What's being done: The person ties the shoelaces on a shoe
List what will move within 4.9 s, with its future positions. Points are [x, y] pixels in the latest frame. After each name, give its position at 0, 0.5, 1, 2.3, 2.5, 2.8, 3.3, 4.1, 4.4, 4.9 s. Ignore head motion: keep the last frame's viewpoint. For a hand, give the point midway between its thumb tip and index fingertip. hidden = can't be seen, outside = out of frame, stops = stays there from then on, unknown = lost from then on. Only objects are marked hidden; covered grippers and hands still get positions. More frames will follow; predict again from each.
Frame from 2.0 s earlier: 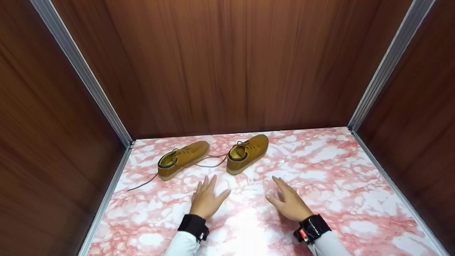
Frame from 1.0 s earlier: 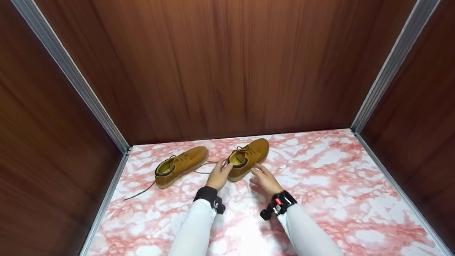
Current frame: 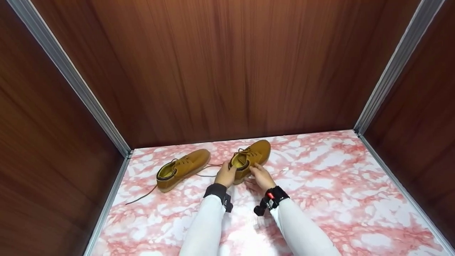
tan suede shoe: [251, 160] [250, 164] [251, 174] [252, 202] stops
brown shoelace: [242, 151] [238, 158] [238, 169] [238, 193] [238, 194] [238, 194] [238, 194] [240, 194] [241, 193] [247, 193]
left hand: [237, 160] [242, 166] [248, 183] [256, 210] [255, 210] [256, 210] [256, 211] stops
right hand: [256, 163] [258, 165] [260, 175] [261, 205] [261, 206] [261, 206] [260, 191] [247, 192] [252, 192] [253, 185]

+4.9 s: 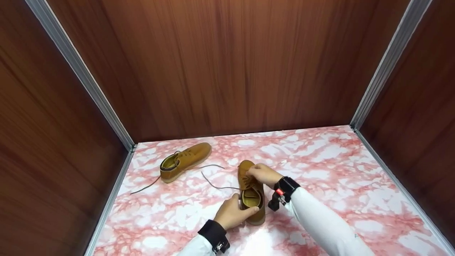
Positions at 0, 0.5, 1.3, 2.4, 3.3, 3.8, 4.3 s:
brown shoelace: [247, 181] [252, 179] [253, 182] [258, 180] [249, 180] [251, 177] [258, 178]
left hand: [254, 201] [253, 200] [247, 190] [253, 170] [251, 172] [248, 171] [246, 161]
right hand: [252, 173] [261, 157] [275, 161] [268, 159] [257, 181] [264, 171] [279, 152]

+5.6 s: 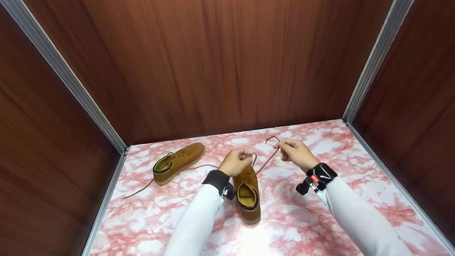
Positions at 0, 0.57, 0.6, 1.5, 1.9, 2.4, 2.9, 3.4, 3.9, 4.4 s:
brown shoelace: [258, 171] [259, 167] [259, 167] [254, 168] [253, 168] [252, 167] stops
left hand: [256, 156] [257, 166] [258, 167] [254, 164] [252, 163] [252, 163] [252, 162] [247, 159] [244, 160] [240, 161]
right hand: [280, 143] [273, 140] [273, 140] [268, 150] [265, 160] [261, 165] [263, 167] [267, 164] [268, 165] [266, 168]

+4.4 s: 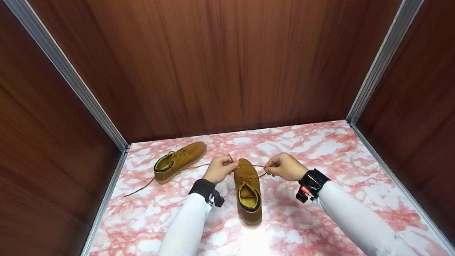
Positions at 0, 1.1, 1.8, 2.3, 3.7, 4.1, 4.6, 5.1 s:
brown shoelace: [252, 167] [244, 177] [247, 179] [246, 179] [245, 179] [247, 177] stops
left hand: [242, 162] [243, 165] [238, 172] [237, 174] [239, 175] [241, 174] [242, 171] [242, 170]
right hand: [269, 169] [252, 180] [262, 179] [267, 170] [259, 177] [265, 158] [270, 149] [268, 150]

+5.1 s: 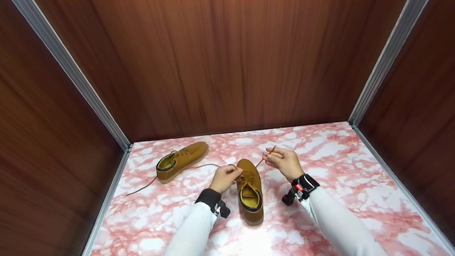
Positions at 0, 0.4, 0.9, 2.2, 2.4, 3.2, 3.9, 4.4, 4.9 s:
brown shoelace: [250, 174] [250, 173] [250, 175] [248, 180] [248, 180] [249, 182] stops
left hand: [244, 170] [243, 164] [238, 158] [238, 158] [237, 158] [231, 163] [227, 169] [230, 171] [231, 172]
right hand: [269, 150] [279, 148] [272, 151] [266, 156] [267, 156] [268, 162] [274, 164] [272, 167] [273, 163]

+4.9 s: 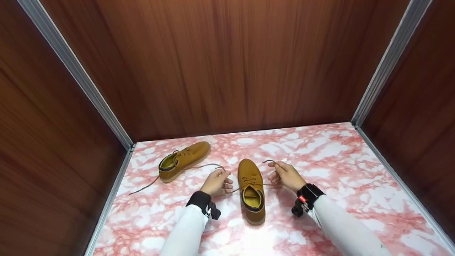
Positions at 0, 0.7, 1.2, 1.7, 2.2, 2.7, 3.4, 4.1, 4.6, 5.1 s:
brown shoelace: [250, 184] [251, 184] [251, 184] [251, 183] [251, 183] [252, 180] [247, 179] [241, 179] stops
left hand: [233, 172] [235, 176] [238, 175] [239, 179] stops
right hand: [275, 163] [277, 164] [279, 165] [281, 166] [281, 163] [268, 153] [258, 161] [250, 177] [248, 188] [251, 184]

